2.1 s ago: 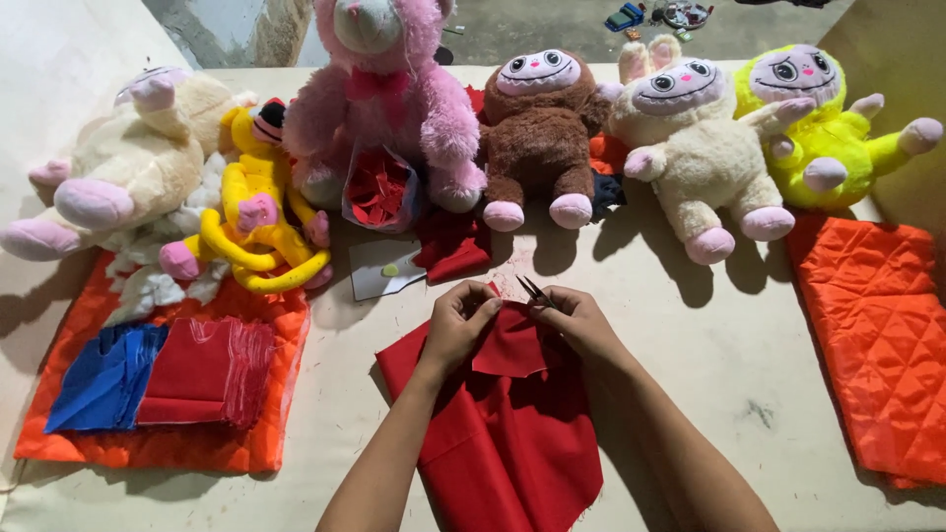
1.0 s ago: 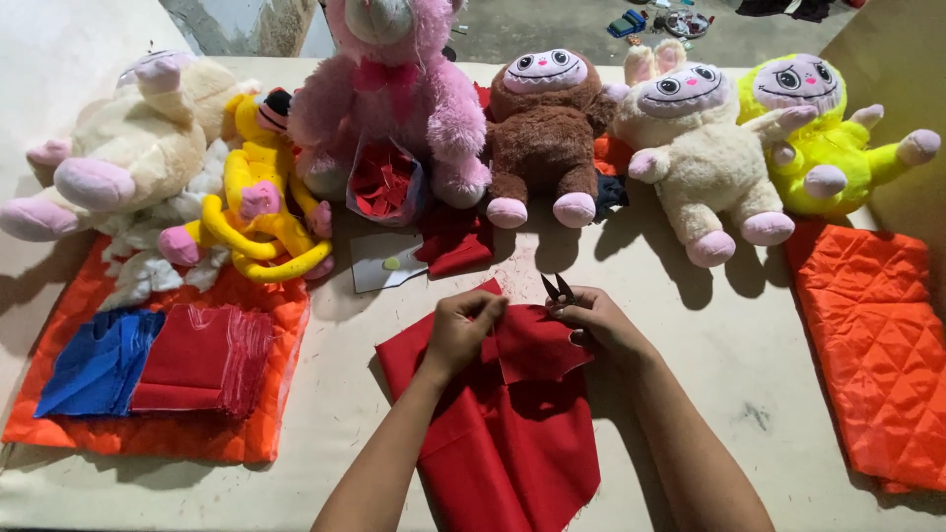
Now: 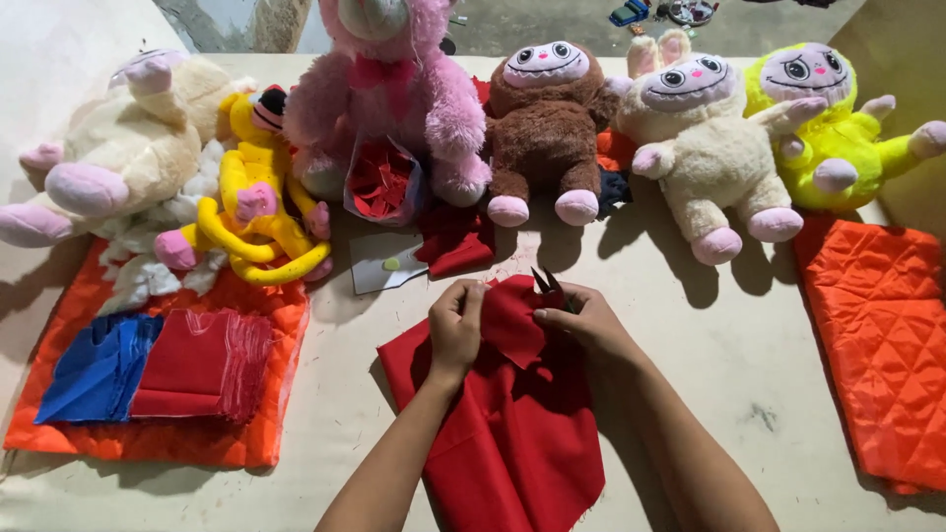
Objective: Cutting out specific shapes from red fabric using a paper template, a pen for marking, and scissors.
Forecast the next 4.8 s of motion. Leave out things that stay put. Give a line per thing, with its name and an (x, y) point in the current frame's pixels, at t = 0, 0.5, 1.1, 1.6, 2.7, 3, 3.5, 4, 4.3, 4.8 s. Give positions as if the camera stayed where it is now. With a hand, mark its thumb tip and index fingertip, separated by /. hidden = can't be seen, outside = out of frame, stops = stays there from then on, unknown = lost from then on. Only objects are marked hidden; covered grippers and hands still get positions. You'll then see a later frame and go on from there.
small red vest-shaped fabric cutout: (511, 319) (528, 317) (525, 296) (523, 294) (563, 262) (527, 290) (519, 297) (525, 304) (526, 309) (553, 294)
thread snips scissors: (551, 291) (566, 285) (581, 277) (585, 275) (615, 268) (587, 278) (578, 278) (577, 277) (570, 282) (592, 268)
left hand: (476, 283)/(492, 294) (511, 301)/(510, 306) (481, 279)/(489, 303) (473, 278)/(483, 295) (470, 271)/(459, 269) (473, 274)/(494, 273) (481, 278)/(482, 307) (499, 297)/(485, 280) (496, 308)/(503, 289) (503, 311)/(509, 263)
right hand: (531, 319)/(531, 307) (542, 294)/(547, 296) (553, 289)/(566, 293) (554, 283)/(567, 288) (596, 266)/(609, 275) (560, 281)/(579, 291) (553, 285)/(567, 295) (554, 287)/(564, 293) (546, 292)/(557, 300) (583, 279)/(580, 274)

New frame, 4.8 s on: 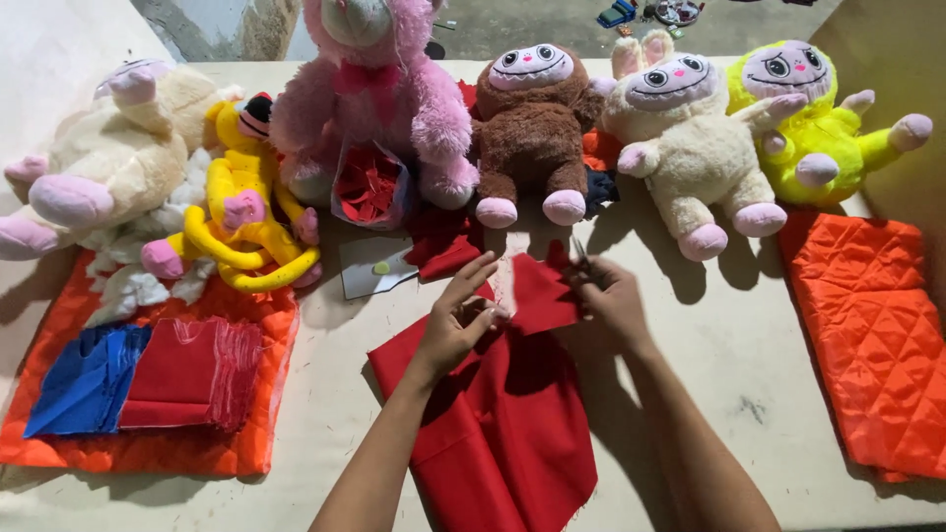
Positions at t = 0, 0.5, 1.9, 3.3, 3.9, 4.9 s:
small red vest-shaped fabric cutout: (542, 293) (622, 281) (631, 279) stops
thread snips scissors: (581, 266) (657, 266) (579, 280) (601, 317) (596, 373) (528, 352)
left hand: (493, 310)/(498, 263) (510, 314)/(515, 297) (485, 355)/(436, 301) (410, 378)/(352, 366) (385, 389)/(347, 336) (429, 360)/(406, 320)
right hand: (572, 277)/(569, 272) (655, 272)/(657, 260) (545, 275)/(544, 285) (601, 322)/(593, 314) (594, 373)/(597, 381) (539, 354)/(539, 355)

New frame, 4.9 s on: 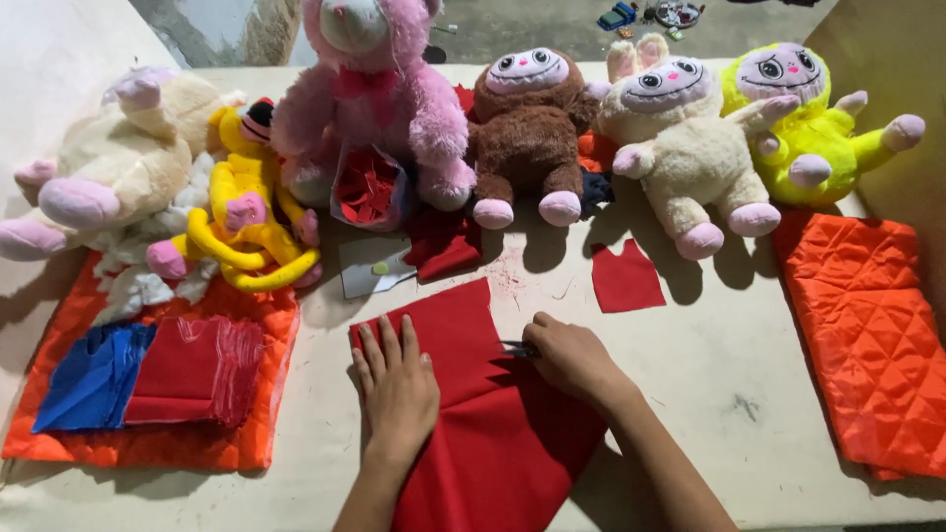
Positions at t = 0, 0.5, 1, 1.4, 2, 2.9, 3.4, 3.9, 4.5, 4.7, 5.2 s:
thread snips scissors: (522, 349) (528, 351) (566, 292) (569, 283) stops
white paper template: (371, 266) (371, 266) (373, 250) (458, 262) (471, 312) (476, 361) (486, 341) (479, 330) (478, 324) stops
small yellow marking chalk: (380, 267) hidden hidden hidden (409, 263) (463, 280) (515, 272) stops
left hand: (427, 357)/(404, 318) (396, 297)/(389, 258) (387, 271)/(391, 259) (442, 279)/(445, 276) (403, 252)/(402, 246) (479, 290)/(461, 266) (504, 356)/(496, 309) (499, 348)/(496, 312) (505, 341)/(494, 306) stops
right hand: (536, 352)/(535, 353) (538, 365)/(532, 352) (560, 310)/(566, 281) (513, 291)/(497, 281) (498, 291)/(485, 275) (473, 305)/(462, 274) (522, 269)/(519, 269) (531, 273)/(526, 269) stops

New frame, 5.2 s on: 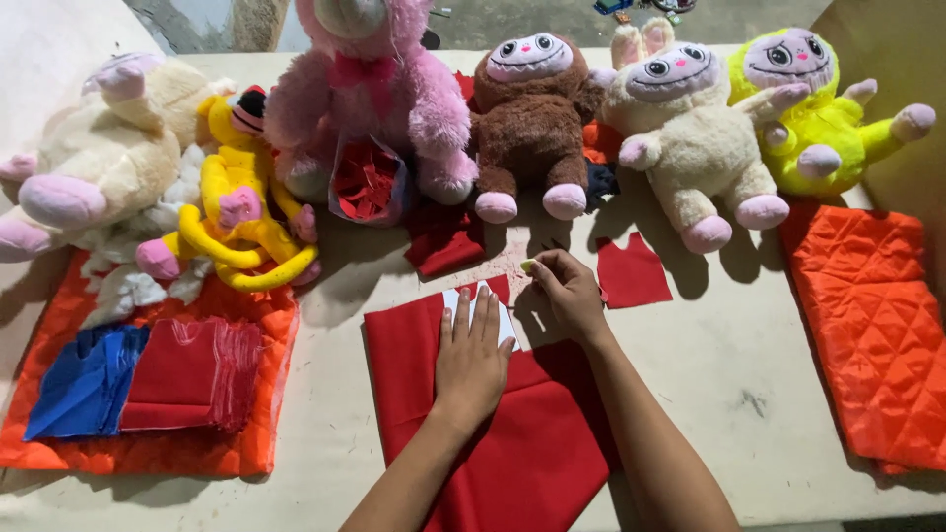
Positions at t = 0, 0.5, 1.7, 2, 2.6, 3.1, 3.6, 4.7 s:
small yellow marking chalk: (526, 267) (527, 266) (516, 283) (513, 299) (506, 300) hidden hidden hidden
left hand: (511, 336)/(496, 300) (511, 338)/(497, 302) (513, 336)/(496, 299) (512, 336)/(494, 299) (509, 339)/(494, 299) (509, 339)/(493, 299) (497, 349)/(491, 296) (500, 347)/(489, 297)
right hand: (535, 263)/(531, 262) (535, 264)/(531, 263) (521, 279)/(518, 271) (518, 300)/(510, 286) (508, 300)/(507, 294) (511, 301)/(506, 296) (511, 296)/(505, 294) (501, 271)/(499, 264)

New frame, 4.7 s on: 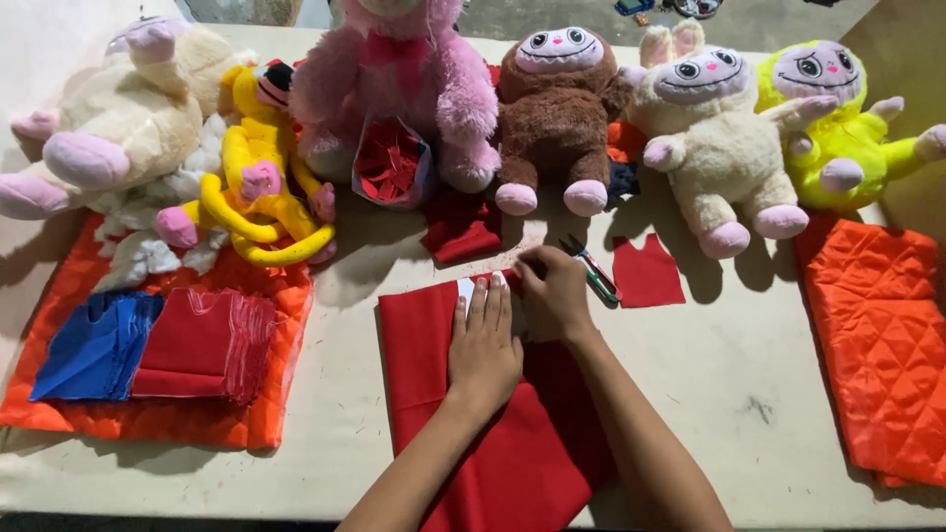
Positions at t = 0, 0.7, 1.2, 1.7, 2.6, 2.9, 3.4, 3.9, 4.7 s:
white paper template: (486, 306) (487, 310) (490, 307) (502, 324) (507, 328) (505, 322) (503, 320) (497, 323) (506, 316)
small yellow marking chalk: hidden (525, 297) (519, 299) (520, 302) (538, 337) (532, 339) hidden hidden hidden
left hand: (512, 340)/(504, 290) (515, 324)/(506, 288) (504, 334)/(503, 289) (489, 335)/(498, 296) (486, 323)/(490, 313) (486, 322)/(494, 311) (487, 324)/(492, 319) (483, 329)/(493, 315) (464, 326)/(487, 319)
right hand: (518, 265)/(516, 257) (531, 293)/(529, 288) (531, 300)/(531, 293) (527, 303)/(529, 294) (551, 338)/(549, 335) (544, 339)/(537, 334) (533, 338)/(530, 341) (519, 343)/(516, 347) (472, 358)/(467, 360)

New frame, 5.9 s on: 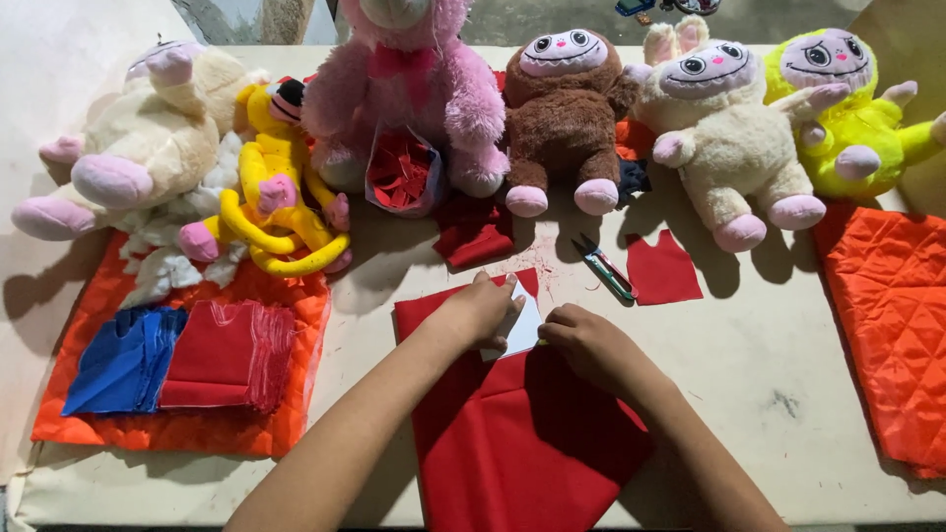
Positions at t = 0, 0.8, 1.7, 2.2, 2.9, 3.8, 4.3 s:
white paper template: (519, 325) (522, 322) (504, 307) (505, 306) (497, 308) stops
small yellow marking chalk: hidden (581, 299) (547, 269) (546, 257) hidden hidden hidden
left hand: (506, 352)/(513, 311) (495, 342)/(512, 315) (520, 353)/(524, 315) (521, 342)/(527, 310) (519, 358)/(522, 355) (525, 347)/(521, 342) (521, 346)/(523, 355)
right hand: (553, 340)/(545, 342) (586, 298)/(580, 293) (553, 271)/(545, 264) (557, 260)/(549, 249) (512, 269)/(500, 268) (518, 278)/(509, 292) (505, 269)/(500, 278)

